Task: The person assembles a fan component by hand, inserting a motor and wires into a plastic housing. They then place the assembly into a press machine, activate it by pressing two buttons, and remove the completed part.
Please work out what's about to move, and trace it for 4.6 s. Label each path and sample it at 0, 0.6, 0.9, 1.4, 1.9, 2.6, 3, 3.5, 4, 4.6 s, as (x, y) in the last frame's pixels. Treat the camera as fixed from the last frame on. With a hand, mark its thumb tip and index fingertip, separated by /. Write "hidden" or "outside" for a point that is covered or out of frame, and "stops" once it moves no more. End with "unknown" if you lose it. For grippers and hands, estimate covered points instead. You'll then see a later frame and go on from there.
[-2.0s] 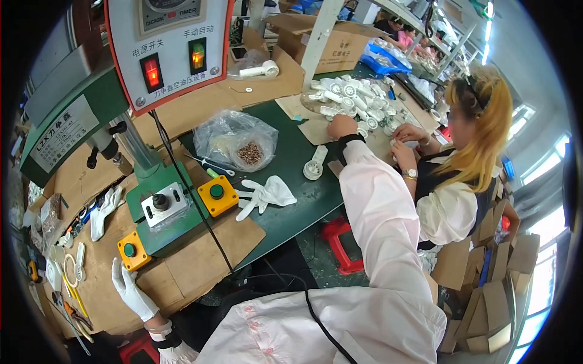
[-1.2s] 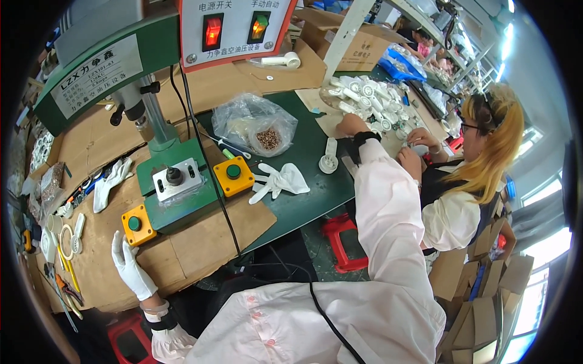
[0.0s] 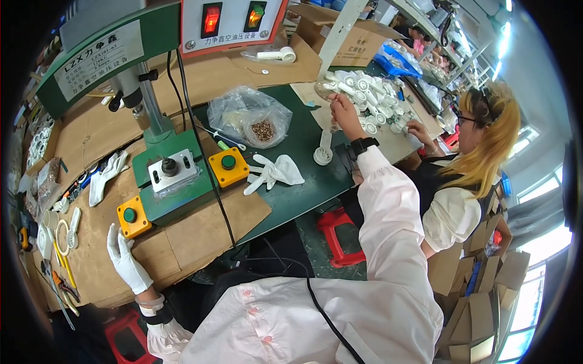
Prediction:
white plastic fan housing: (323, 149) (314, 142) (248, 188) (188, 243) (192, 237) (191, 227) (196, 239) (206, 241) (204, 246) (202, 245)
small motor with red wires: hidden hidden hidden (243, 207) (210, 217) (208, 228) (218, 226) (204, 232) stops
left hand: (119, 237)/(112, 225) (115, 234)/(107, 223) (168, 243)/(180, 219) (175, 230)/(186, 217) (199, 223)/(195, 209) (204, 223)/(192, 211) (203, 237)/(197, 214) (219, 245)/(213, 213) (184, 230)/(206, 217) (187, 232)/(203, 215)
right hand: (331, 99)/(328, 102) (301, 126)/(314, 124) (256, 197)/(244, 178) (242, 174)/(207, 183) (232, 152)/(206, 164) (216, 235)/(213, 228) (227, 233)/(212, 222) (210, 237)/(202, 223) stops

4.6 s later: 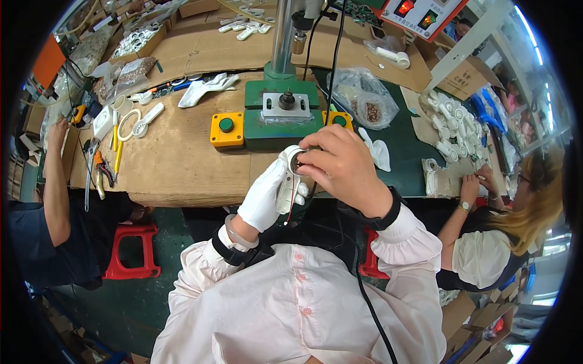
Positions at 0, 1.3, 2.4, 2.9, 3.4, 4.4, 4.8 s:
small motor with red wires: (299, 163) (294, 166) (295, 165) (293, 164) (292, 163) (284, 154) (282, 154)
left hand: (280, 161)/(299, 155) (279, 155)/(296, 148) (277, 150)/(300, 148) (273, 147)/(296, 144) (272, 147)/(296, 146) (267, 141)/(286, 134) (277, 144)/(287, 133)
right hand: (305, 172)/(304, 159) (304, 169)/(298, 164) (301, 171)/(299, 160) (300, 168)/(295, 157) (299, 167)/(294, 157) (291, 209)/(281, 198) (295, 205)/(289, 199)

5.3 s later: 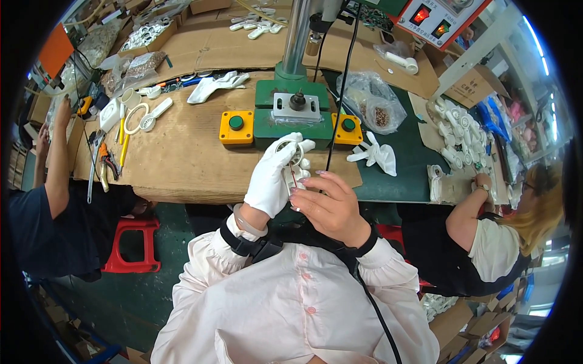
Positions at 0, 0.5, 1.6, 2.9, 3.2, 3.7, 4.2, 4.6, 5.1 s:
white plastic fan housing: (292, 170) (296, 173) (298, 177) (291, 172) (292, 171) (307, 116) (307, 107) (308, 104) (304, 109)
small motor with red wires: (292, 153) (293, 157) (294, 161) (291, 154) (292, 153) (310, 97) (306, 90) (308, 87) (302, 90)
left hand: (287, 145)/(297, 134) (279, 140)/(302, 140) (276, 143)/(301, 144) (290, 146)/(297, 135) (281, 138)/(298, 136) (276, 123)/(308, 123) (294, 123)/(310, 116) (292, 125)/(308, 119) (271, 147)/(292, 146)
right hand: (299, 207)/(295, 200) (317, 167)/(313, 154) (299, 166)/(299, 156) (302, 211)/(295, 209) (310, 194)/(307, 167) (307, 112)/(311, 79) (305, 100)/(303, 73) (305, 96)/(306, 67) (300, 99)/(296, 73)

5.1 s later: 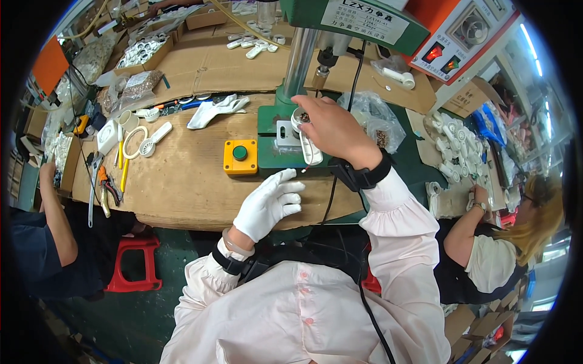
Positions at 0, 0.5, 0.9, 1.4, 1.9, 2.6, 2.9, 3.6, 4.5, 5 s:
small copper bushing: hidden hidden hidden hidden hidden (359, 122) (325, 123) (303, 119) hidden hidden
left hand: (275, 176)/(295, 173) (269, 168)/(288, 165) (244, 171)/(233, 150) (231, 165)/(219, 144) (214, 168)/(204, 153) (213, 170)/(202, 154) (213, 170)/(202, 154) (215, 169)/(204, 154) (269, 171)/(264, 151) (242, 172)/(227, 152)
right hand: (303, 127)/(299, 99) (304, 129)/(297, 100) (363, 161)/(363, 143) (383, 144)/(383, 135) (378, 137)/(377, 136) (361, 125)/(359, 123) (330, 124)/(328, 120) (309, 118)/(308, 114) (364, 160)/(362, 146) (363, 167)/(362, 152)

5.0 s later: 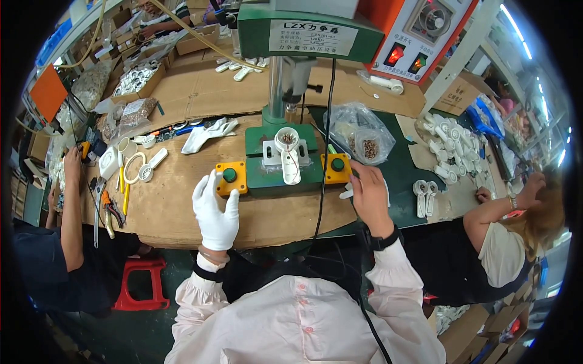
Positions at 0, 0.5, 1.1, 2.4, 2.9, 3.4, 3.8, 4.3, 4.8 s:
white plastic fan housing: (289, 154) (289, 154) (288, 154) (246, 127) hidden hidden hidden hidden hidden
small motor with red wires: (287, 138) hidden hidden (247, 111) hidden hidden hidden hidden hidden
white fan housing with wired motor: (420, 196) (420, 196) (420, 196) (420, 196) (420, 196) (424, 192) (411, 197) (333, 207) (322, 211)
left hand: (233, 192)/(218, 173) (269, 182)/(276, 168) (275, 169)/(295, 163) (249, 151)/(255, 143) (247, 100)/(247, 94) (198, 100)/(205, 96) (247, 164)/(254, 152) (308, 182)/(327, 175) (299, 186)/(320, 176)
right hand: (353, 177)/(350, 162) (364, 200)/(367, 188) (362, 201)/(363, 191) (358, 203)/(358, 199) (370, 209)/(370, 204) (416, 192)/(430, 179) (403, 192)/(415, 169) (330, 196)/(334, 161) (333, 192)/(327, 183)

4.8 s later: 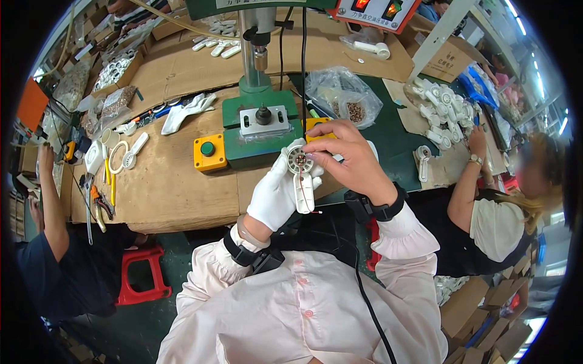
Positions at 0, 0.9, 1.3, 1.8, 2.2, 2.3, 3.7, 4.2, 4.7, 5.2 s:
white fan housing with wired motor: (302, 177) (300, 176) (299, 177) (297, 176) (290, 165) (280, 145) (268, 123) stops
left hand: (280, 153)/(302, 143) (278, 152)/(299, 145) (276, 152)/(298, 144) (275, 153)/(300, 146) (265, 142)/(288, 135) (251, 129)/(277, 120) (219, 165)/(208, 142) (187, 168)/(169, 154) stops
right hand: (315, 157)/(309, 149) (305, 164)/(298, 153) (303, 164)/(297, 154) (309, 158)/(299, 141) (293, 161)/(283, 127) (283, 140)/(275, 106) (331, 144)/(325, 126) (362, 117)/(360, 114) (358, 116)/(357, 114) (343, 101)/(341, 97)

